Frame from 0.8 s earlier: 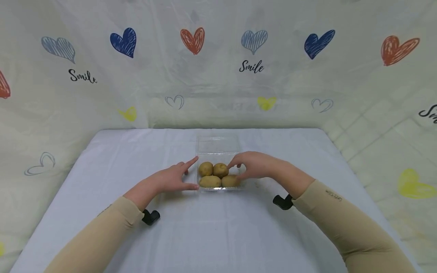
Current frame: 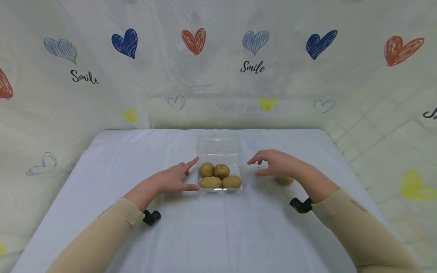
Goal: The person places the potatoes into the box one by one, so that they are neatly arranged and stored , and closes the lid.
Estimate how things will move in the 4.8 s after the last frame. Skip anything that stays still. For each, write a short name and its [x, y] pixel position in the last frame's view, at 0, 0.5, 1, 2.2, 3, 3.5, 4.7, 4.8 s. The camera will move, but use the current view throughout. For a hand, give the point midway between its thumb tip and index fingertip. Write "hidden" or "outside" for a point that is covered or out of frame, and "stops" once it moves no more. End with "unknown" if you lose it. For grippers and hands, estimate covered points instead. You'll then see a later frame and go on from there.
small brown potato: [285, 180] [285, 180] [284, 176] [282, 169] [253, 162] [239, 164] [236, 169] [236, 169]
right hand: [258, 171] [284, 173] [291, 174] [285, 171] [257, 164] [242, 166] [241, 171] [242, 170]

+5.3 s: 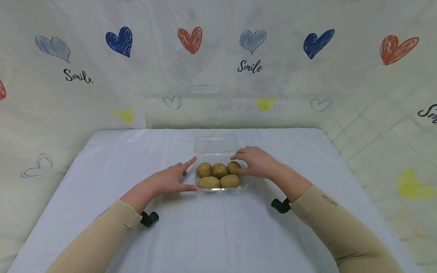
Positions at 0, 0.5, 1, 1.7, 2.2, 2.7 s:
left hand: [203, 173] [202, 171] [198, 160] [201, 156] stops
right hand: [241, 168] [243, 162] [246, 154] [245, 154] [245, 154] [248, 153]

